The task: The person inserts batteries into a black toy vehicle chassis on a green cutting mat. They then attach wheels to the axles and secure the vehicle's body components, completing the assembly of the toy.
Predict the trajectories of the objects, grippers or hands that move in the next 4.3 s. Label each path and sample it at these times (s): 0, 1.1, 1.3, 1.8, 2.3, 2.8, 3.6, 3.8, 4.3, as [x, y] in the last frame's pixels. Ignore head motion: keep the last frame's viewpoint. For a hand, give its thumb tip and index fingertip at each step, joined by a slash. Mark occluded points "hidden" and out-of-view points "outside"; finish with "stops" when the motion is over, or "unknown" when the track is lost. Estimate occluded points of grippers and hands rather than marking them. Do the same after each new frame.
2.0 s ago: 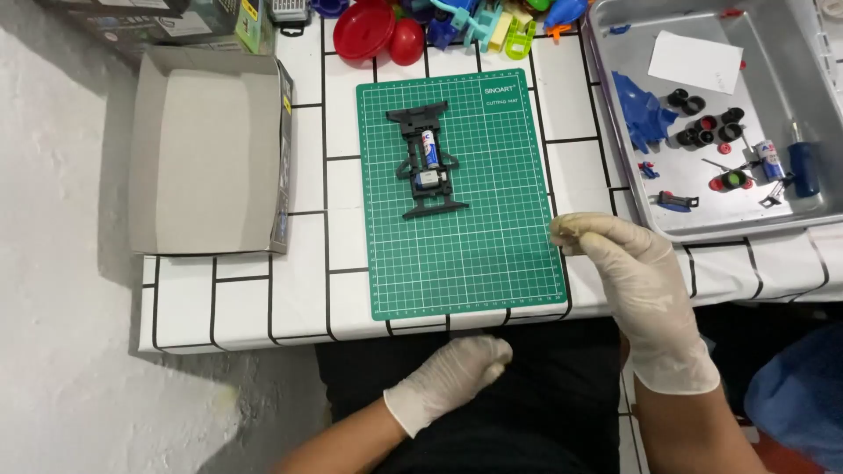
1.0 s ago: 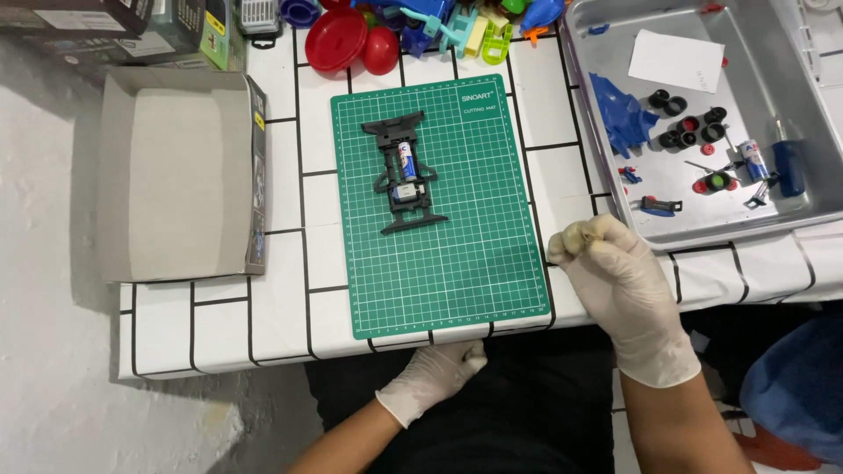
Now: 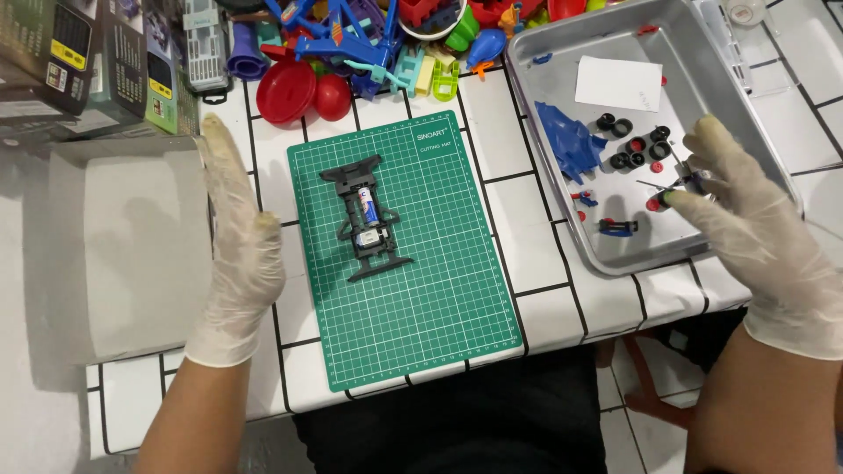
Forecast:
blue and white AA battery: [693, 178] hidden hidden [589, 160] [354, 184] [328, 181] [364, 206] [357, 217] [351, 207]
left hand: [261, 207]/[206, 129] [274, 186]/[291, 182] [270, 187]/[291, 183] [277, 191]/[298, 186] [340, 211]/[325, 184] [299, 188]/[289, 170] [328, 194]/[328, 162] [326, 194]/[331, 169] [328, 198]/[330, 172]
right hand: [681, 200]/[701, 124] [705, 165]/[712, 161] [690, 167]/[704, 176] [590, 144]/[591, 104] [346, 185]/[348, 167] [378, 166]/[369, 136] [368, 218]/[351, 200] [364, 224]/[344, 209] [359, 222]/[340, 207]

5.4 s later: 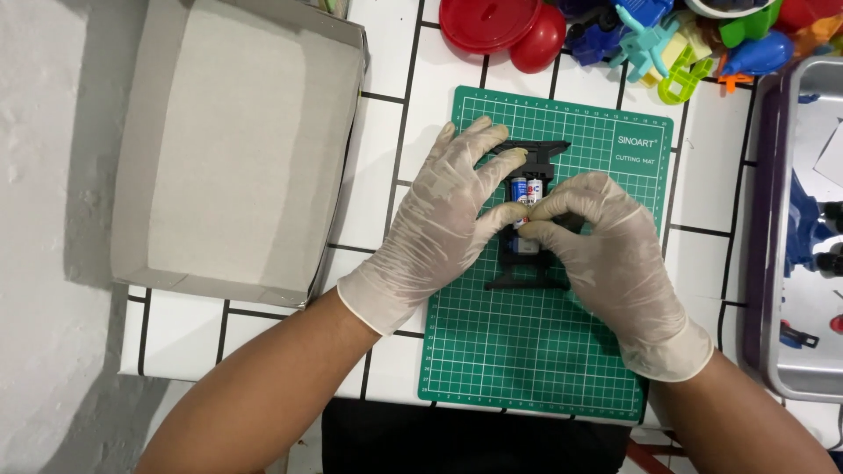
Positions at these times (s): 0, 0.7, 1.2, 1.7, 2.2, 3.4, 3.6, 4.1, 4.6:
black toy car chassis: [527, 215] [528, 216] [530, 216] [529, 211] [542, 201] [555, 234] [554, 237] [554, 239] [553, 248]
blue and white AA battery: [533, 196] [533, 196] [533, 196] [532, 196] [547, 193] [562, 234] [562, 236] [563, 235] [562, 244]
blue and white AA battery: [519, 200] [519, 200] [524, 206] [520, 200] [533, 193] [546, 233] [546, 234] [547, 234] [548, 241]
left hand: [524, 208]/[523, 153] [523, 208]/[523, 151] [523, 200]/[495, 162] [537, 206]/[520, 193] [532, 204]/[512, 202] [574, 243]/[580, 213] [576, 246]/[578, 225] [577, 246]/[577, 230] [577, 250]/[565, 253]
right hand: [523, 228]/[526, 224] [526, 222]/[527, 217] [553, 212]/[567, 202] [535, 216]/[553, 195] [560, 206]/[563, 208] [597, 228]/[570, 200] [598, 227]/[582, 199] [600, 224]/[580, 203] [583, 221]/[579, 213]

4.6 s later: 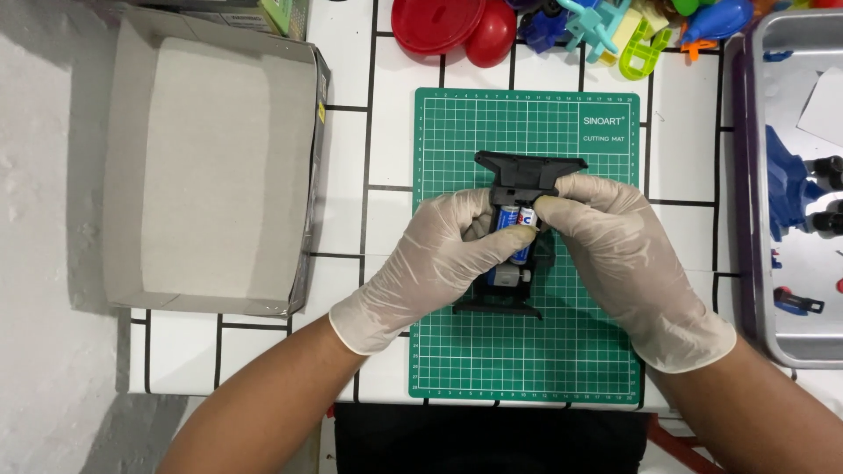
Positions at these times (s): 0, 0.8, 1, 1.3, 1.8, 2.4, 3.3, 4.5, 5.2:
black toy car chassis: [514, 233] [513, 232] [513, 232] [513, 231] [511, 230] [507, 217] [512, 206] [512, 194] [518, 192]
blue and white AA battery: [526, 229] [525, 226] [526, 225] [525, 225] [524, 223] [519, 212] [525, 200] [564, 213] [602, 189]
blue and white AA battery: [506, 226] [506, 222] [506, 221] [506, 221] [504, 219] [499, 206] [505, 204] [513, 192] [557, 169]
left hand: [531, 232]/[524, 237] [529, 232]/[525, 228] [530, 231]/[526, 227] [530, 230]/[526, 226] [529, 228]/[530, 221] [525, 218]/[527, 203] [510, 198]/[525, 184] [506, 192]/[525, 186] [499, 184]/[521, 170]
right hand: [539, 204]/[533, 196] [543, 199]/[531, 192] [541, 198]/[529, 195] [542, 197]/[530, 194] [541, 196]/[528, 189] [544, 190]/[544, 165] [523, 205]/[538, 186] [507, 216]/[522, 204] [564, 187]/[564, 200]

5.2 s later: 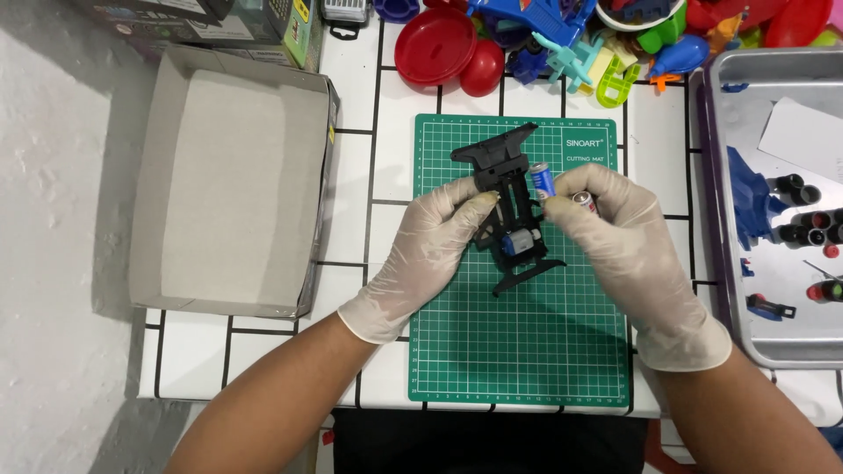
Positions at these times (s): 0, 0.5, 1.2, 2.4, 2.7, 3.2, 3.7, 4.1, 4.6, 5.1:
black toy car chassis: [510, 208] [513, 231] [519, 233] [519, 246] stops
blue and white AA battery: [584, 203] [710, 223] hidden hidden hidden hidden hidden outside stops
blue and white AA battery: [543, 186] [759, 189] outside hidden hidden hidden hidden outside stops
black rubber toy tire: [830, 290] [830, 290] [830, 290] [829, 290] outside [809, 245] [705, 221] [586, 195] [551, 193] [562, 197]
black toy wheel hub: [814, 236] [814, 236] [814, 236] [814, 236] [814, 236] [787, 235] [813, 260] [606, 203] [563, 202] [568, 203]
left hand: [492, 199]/[511, 187] [505, 211]/[511, 209] [506, 213]/[498, 216] [486, 217]/[484, 192] [558, 241]/[551, 212] [803, 300]/[790, 266] [754, 272]/[757, 254] [578, 181]/[590, 180] [562, 206]/[559, 167] [557, 206]/[556, 180]
right hand: [549, 201]/[550, 213] [761, 177]/[724, 185] outside [814, 299]/[824, 276] outside [797, 256]/[804, 225] [780, 270]/[826, 236] [579, 211]/[603, 184] [551, 218]/[573, 189] [563, 215]/[585, 196]

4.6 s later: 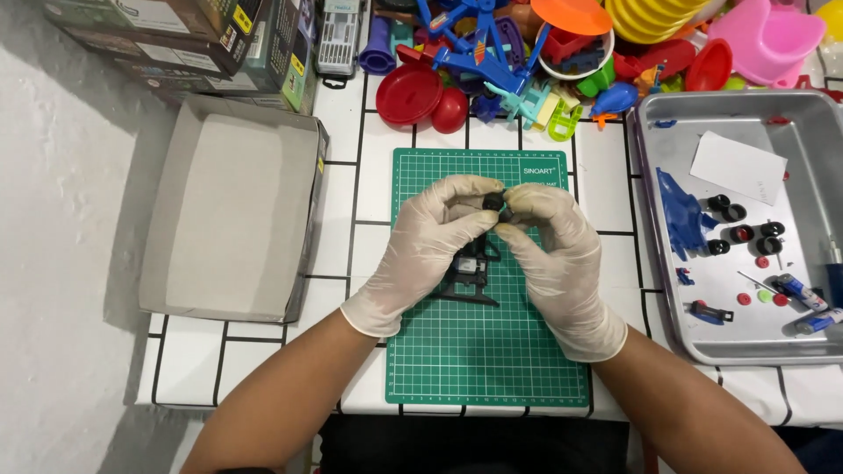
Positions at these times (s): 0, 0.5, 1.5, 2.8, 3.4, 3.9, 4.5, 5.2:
black rubber toy tire: [493, 203] [502, 206] [520, 231] [515, 219] hidden hidden hidden [532, 247]
black toy wheel hub: [504, 211] [511, 213] [520, 231] [515, 219] hidden hidden hidden [532, 247]
left hand: [501, 213]/[499, 182] [498, 213]/[498, 192] [524, 246]/[517, 210] [497, 211]/[509, 201] [480, 221]/[489, 231] [516, 245]/[513, 250] [470, 187]/[480, 190] [468, 196]/[483, 196]
right hand: [495, 224]/[511, 200] [508, 222]/[524, 206] [516, 237]/[525, 211] [524, 226]/[532, 200] [523, 220]/[517, 211] [517, 250]/[515, 239] [519, 253]/[524, 251] [549, 419]/[520, 400]

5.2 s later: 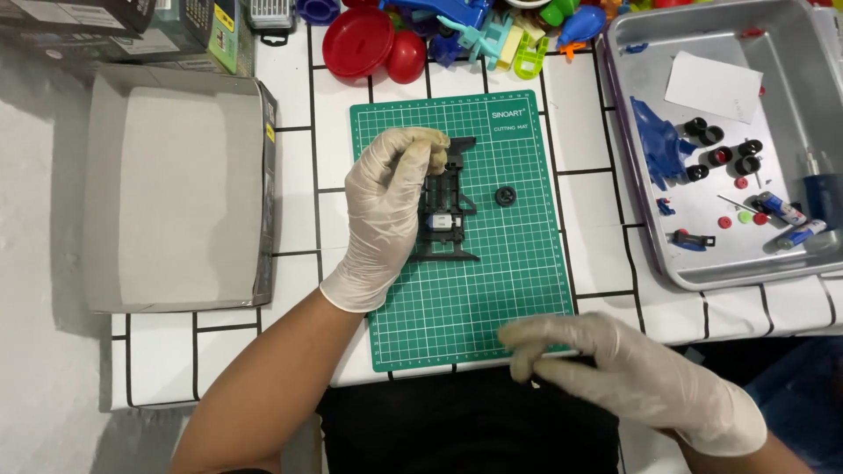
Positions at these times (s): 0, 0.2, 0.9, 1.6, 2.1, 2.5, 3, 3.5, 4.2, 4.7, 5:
black rubber toy tire: [711, 136] [711, 136] [711, 136] [711, 136] [719, 133] [728, 118] [591, 98] [479, 137] [478, 142] [485, 154] [489, 163]
black toy wheel hub: [697, 172] [697, 172] [697, 172] [737, 160] [740, 127] [709, 116] [640, 91] [508, 142] [492, 150] [492, 161] [491, 162]
left hand: [425, 145]/[442, 143] [443, 153]/[456, 150] [447, 180]/[420, 80] [488, 189]/[497, 157] [594, 193]/[595, 165] [701, 165]/[703, 145] [579, 109]/[590, 84] [481, 147]/[478, 111] [484, 153]/[479, 122] [489, 163]/[485, 131] [491, 170]/[490, 132]
right hand: [535, 369]/[504, 355] [555, 310]/[526, 299] [740, 173]/[719, 154] [733, 171]/[729, 149] [719, 141]/[720, 128] [714, 134]/[714, 116] [600, 106]/[631, 69] [480, 159]/[500, 119] [477, 167]/[500, 133] [484, 173]/[504, 148] [492, 173]/[508, 135]

